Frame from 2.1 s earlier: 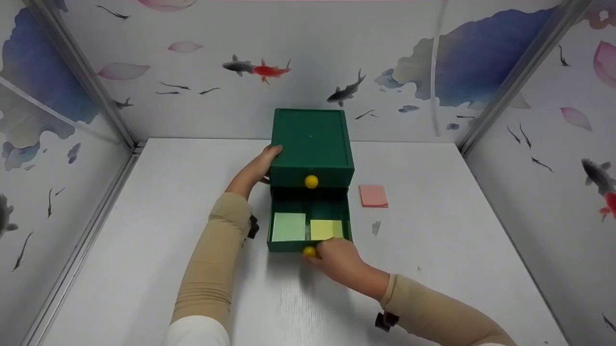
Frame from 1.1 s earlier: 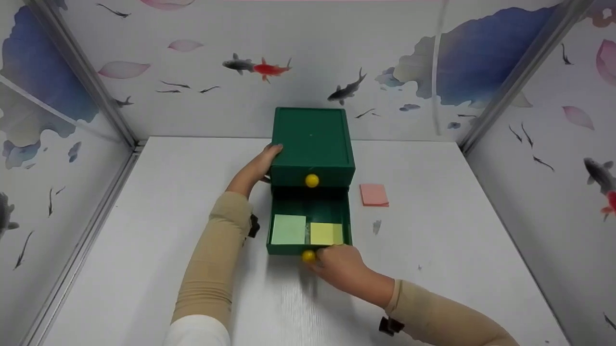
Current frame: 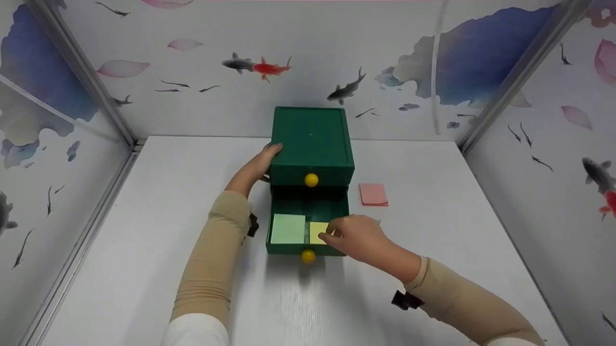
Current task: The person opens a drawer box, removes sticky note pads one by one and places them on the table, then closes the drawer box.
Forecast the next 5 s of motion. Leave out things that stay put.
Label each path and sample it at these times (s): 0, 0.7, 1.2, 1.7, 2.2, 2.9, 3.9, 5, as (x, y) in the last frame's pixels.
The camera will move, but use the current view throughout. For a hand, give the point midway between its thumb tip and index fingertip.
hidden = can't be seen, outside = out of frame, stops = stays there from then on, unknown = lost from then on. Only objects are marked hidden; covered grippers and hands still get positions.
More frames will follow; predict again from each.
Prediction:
yellow sticky note pad: (321, 233) (321, 233) (321, 233) (325, 235) (325, 233) (325, 234) (334, 221) (380, 208)
right hand: (328, 238) (325, 225) (326, 227) (327, 229) (331, 228) (335, 230) (345, 217) (390, 204)

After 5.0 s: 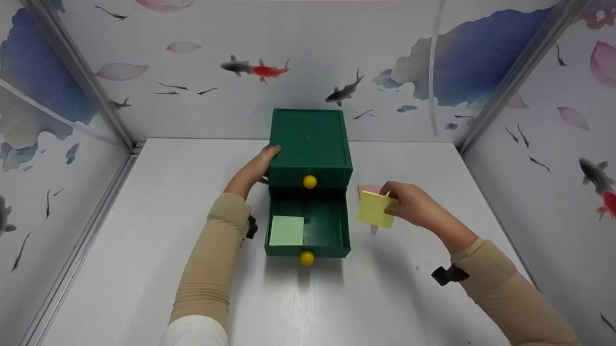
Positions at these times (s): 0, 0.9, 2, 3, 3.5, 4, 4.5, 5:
yellow sticky note pad: (377, 210) (396, 206) (405, 201) (407, 195) (405, 195) stops
right hand: (388, 205) (405, 201) (413, 194) (418, 190) (416, 190) (413, 193) stops

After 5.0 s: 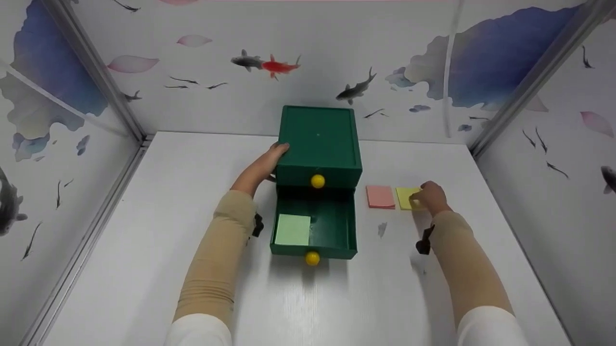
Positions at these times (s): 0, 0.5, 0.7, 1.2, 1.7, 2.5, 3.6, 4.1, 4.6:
right hand: (421, 194) (416, 193) (412, 194) (404, 198) (391, 204) (378, 213) (341, 219) (320, 220) (310, 216)

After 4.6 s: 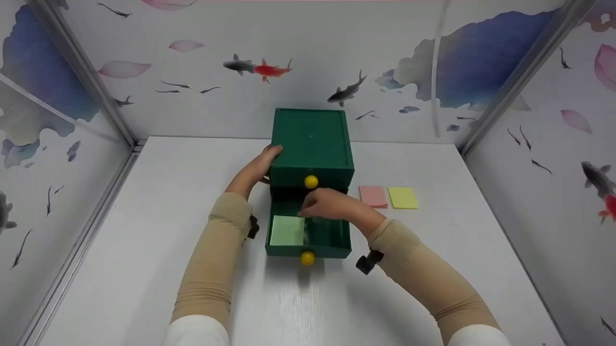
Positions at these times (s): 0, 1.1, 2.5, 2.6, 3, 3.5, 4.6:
light green sticky note pad: (287, 231) (287, 231) (287, 233) (286, 233) (286, 233) (285, 233) (309, 229)
right hand: (305, 216) (295, 220) (295, 224) (295, 224) (297, 228) (301, 234) (322, 223)

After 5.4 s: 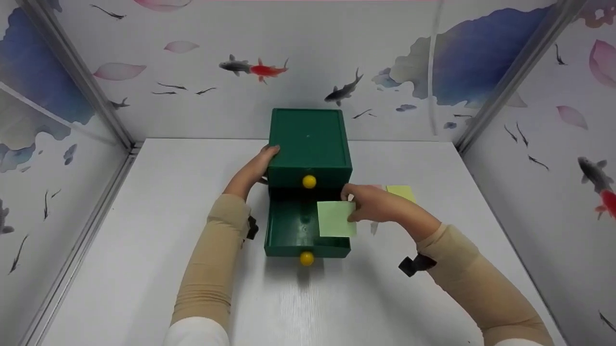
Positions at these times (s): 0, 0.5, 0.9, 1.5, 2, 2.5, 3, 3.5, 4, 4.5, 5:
light green sticky note pad: (337, 219) (356, 211) (371, 211) (380, 216) (381, 222) stops
right hand: (349, 213) (366, 204) (381, 202) (389, 207) (390, 215) (389, 216) (386, 215) (387, 218) stops

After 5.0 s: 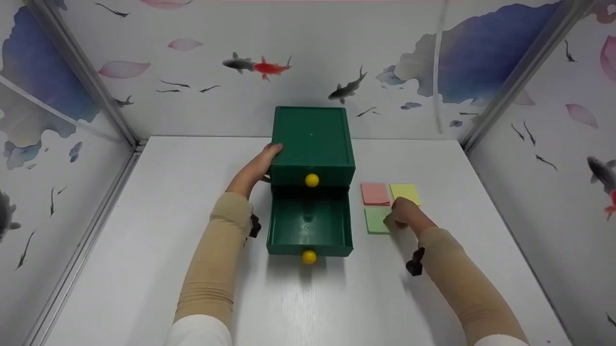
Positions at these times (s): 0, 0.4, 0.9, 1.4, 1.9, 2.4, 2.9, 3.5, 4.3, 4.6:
green drawer with yellow knob: (310, 228) (310, 228) (310, 228) (310, 228) (310, 228) (310, 228) (310, 228) (310, 227) (311, 217) (311, 214)
right hand: (393, 218) (394, 217) (382, 219) (373, 225) (365, 233) (357, 240) (350, 239) (350, 249) (351, 238) (351, 233)

